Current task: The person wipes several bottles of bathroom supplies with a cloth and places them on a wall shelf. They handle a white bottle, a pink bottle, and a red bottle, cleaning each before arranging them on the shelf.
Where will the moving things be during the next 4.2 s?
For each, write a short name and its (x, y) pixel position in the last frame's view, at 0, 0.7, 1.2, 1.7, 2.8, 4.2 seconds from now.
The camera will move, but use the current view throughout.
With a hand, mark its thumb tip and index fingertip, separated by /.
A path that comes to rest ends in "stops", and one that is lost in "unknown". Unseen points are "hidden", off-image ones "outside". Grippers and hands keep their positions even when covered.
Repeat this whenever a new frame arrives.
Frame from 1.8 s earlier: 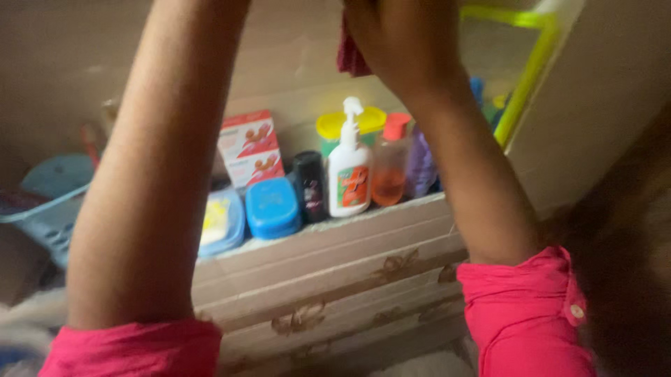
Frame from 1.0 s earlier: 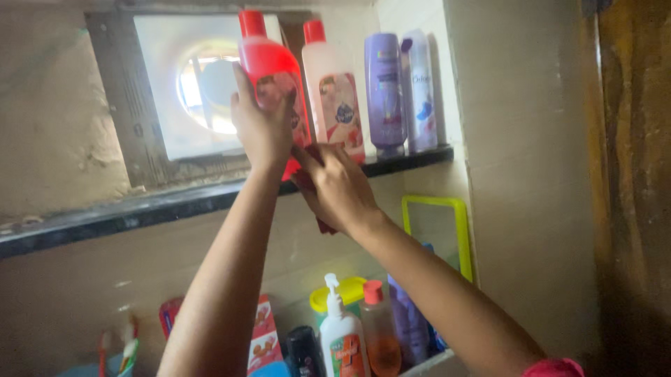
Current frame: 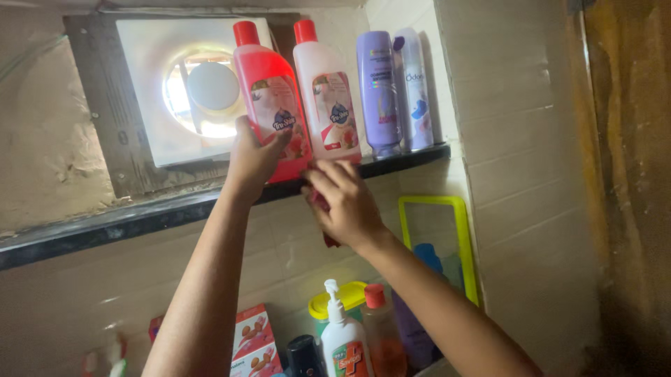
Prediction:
maroon cloth: (323, 215) (362, 203) (363, 205) (363, 205) (365, 210) (330, 238)
left hand: (287, 132)/(263, 123) (311, 172)/(294, 156) (317, 174)/(306, 165) (319, 174)/(302, 162) (330, 184)/(307, 167) (280, 157)/(257, 147)
right hand: (305, 191)/(306, 171) (344, 167)/(361, 154) (343, 168)/(361, 158) (344, 168)/(364, 159) (345, 171)/(362, 166) (304, 209)/(313, 173)

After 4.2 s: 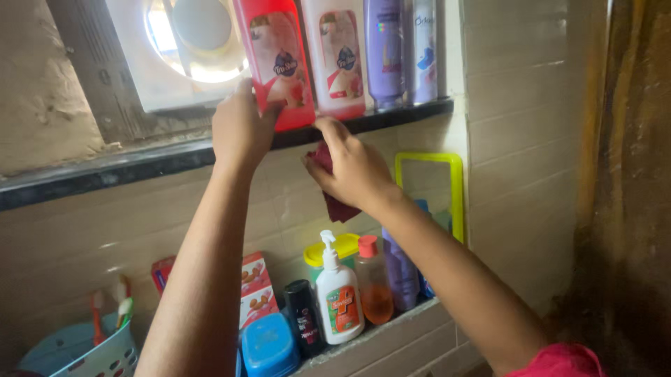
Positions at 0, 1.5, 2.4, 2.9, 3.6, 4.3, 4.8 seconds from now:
maroon cloth: (333, 191) (322, 190) (308, 237) outside hidden hidden hidden
left hand: (283, 104)/(258, 92) (275, 192)/(261, 128) (205, 315)/(232, 258) outside unknown
right hand: (308, 160)/(317, 122) (314, 174)/(318, 120) (297, 206)/(308, 193) outside unknown

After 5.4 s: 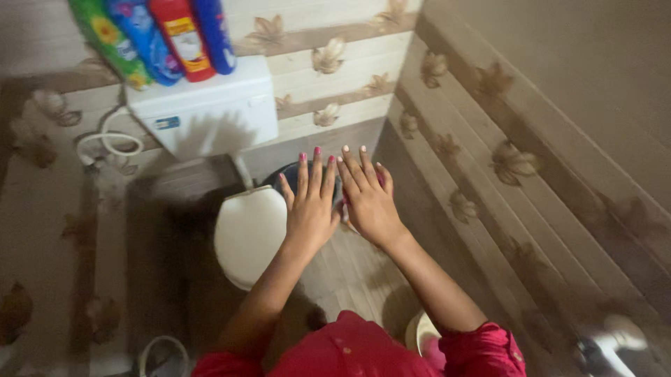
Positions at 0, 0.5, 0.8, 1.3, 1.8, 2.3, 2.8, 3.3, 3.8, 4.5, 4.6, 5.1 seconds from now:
maroon cloth: (380, 180) (275, 168) (242, 158) (233, 142) (219, 112) (190, 139) (205, 141) (215, 127) (224, 129) (285, 157) (294, 167) (359, 219)
red bathroom cleaner bottle with white cap: (182, 37) (182, 37) (182, 37) (182, 37) (182, 37) (182, 37) (182, 37) (168, 71) (162, 83) (253, 141) (267, 147) (349, 184)
left hand: (342, 206)/(331, 161) (263, 175)/(250, 135) (224, 163)/(205, 127) (207, 136)/(178, 107) (186, 96)/(150, 76) (151, 117)/(116, 104) (145, 81)/(108, 63) (188, 78)/(160, 47) (177, 83)/(150, 59) (247, 118)/(242, 102) (262, 121)/(259, 106) (349, 156)/(352, 143)
right hand: (348, 196)/(341, 160) (282, 170)/(261, 135) (239, 149)/(224, 122) (227, 117)/(224, 104) (211, 98)/(209, 79) (183, 135)/(172, 122) (194, 131)/(186, 121) (206, 112)/(201, 100) (215, 113)/(213, 100) (274, 150)/(290, 135) (280, 160)/(299, 142) (344, 200)/(365, 182)

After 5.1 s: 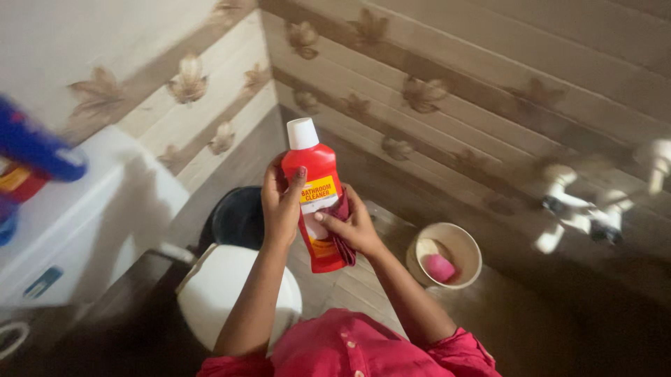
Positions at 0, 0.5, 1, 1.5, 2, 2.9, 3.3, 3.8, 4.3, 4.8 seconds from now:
maroon cloth: (342, 225) (426, 235) (500, 232) (563, 239) outside outside outside outside hidden hidden
red bathroom cleaner bottle with white cap: (317, 199) (413, 190) (473, 201) (559, 222) outside outside outside outside outside outside
left hand: (299, 171)/(292, 155) (394, 211)/(398, 194) (447, 208)/(452, 202) (527, 228)/(535, 217) (643, 314)/(659, 309) outside outside outside outside outside
right hand: (318, 216)/(325, 185) (427, 201)/(427, 185) (499, 212)/(534, 210) (541, 251)/(587, 236) outside outside outside outside unknown

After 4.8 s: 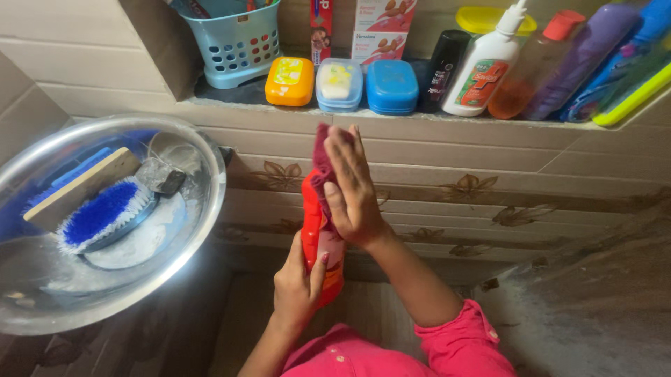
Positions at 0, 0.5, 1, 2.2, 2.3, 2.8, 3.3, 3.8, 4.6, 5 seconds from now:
maroon cloth: (324, 168) (355, 177) (345, 196) (334, 214) (331, 221) (313, 221) (317, 195) (332, 217) (338, 235) (348, 232)
red bathroom cleaner bottle with white cap: (320, 225) (337, 217) (323, 196) (292, 163) (291, 165) (293, 173) (312, 202) (296, 187) (274, 174) (283, 180)
left hand: (323, 254)/(304, 226) (332, 244)/(320, 220) (318, 221)/(308, 202) (318, 197)/(275, 173) (317, 199)/(274, 173) (289, 204)/(305, 184) (314, 217)/(325, 205) (300, 213)/(310, 194) (270, 195)/(300, 169) (273, 187)/(305, 164)
right hand: (329, 184)/(329, 144) (360, 155)/(345, 140) (346, 173)/(329, 161) (326, 230)/(338, 180) (326, 234)/(337, 183) (307, 233)/(302, 182) (315, 192)/(311, 147) (329, 203)/(316, 187) (331, 244)/(336, 207) (344, 246)/(339, 218)

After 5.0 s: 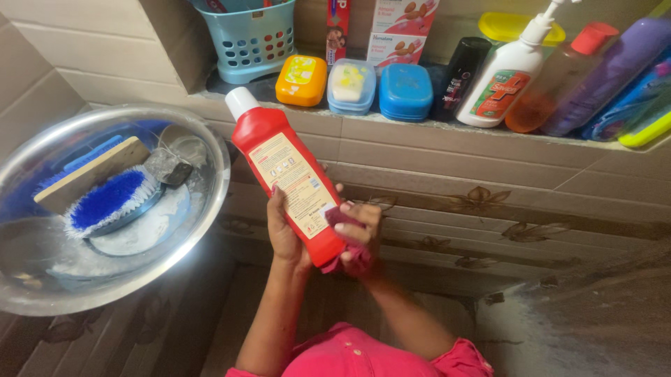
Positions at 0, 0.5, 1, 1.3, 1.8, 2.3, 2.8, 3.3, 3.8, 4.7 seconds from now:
maroon cloth: (349, 239) (337, 235) (328, 220) (336, 195) (315, 221) (338, 237) (365, 215) (358, 221) (351, 234) (375, 200)
red bathroom cleaner bottle with white cap: (287, 180) (294, 182) (311, 188) (326, 200) (316, 195) (308, 196) (335, 208) (338, 197) (336, 209) (336, 214)
left hand: (276, 187)/(310, 164) (271, 196)/(315, 177) (293, 211)/(318, 191) (307, 218)/(332, 205) (286, 220)/(319, 202) (314, 226)/(317, 193) (325, 228)/(335, 207) (324, 218)/(300, 194) (332, 235)/(327, 192) (353, 247)/(312, 185)
right hand: (344, 253)/(341, 223) (325, 267)/(319, 237) (323, 236)/(311, 191) (327, 198)/(318, 151) (315, 246)/(294, 215) (331, 258)/(337, 203) (358, 206)/(344, 189) (354, 201)/(357, 174) (351, 213)/(347, 170) (349, 168)/(348, 142)

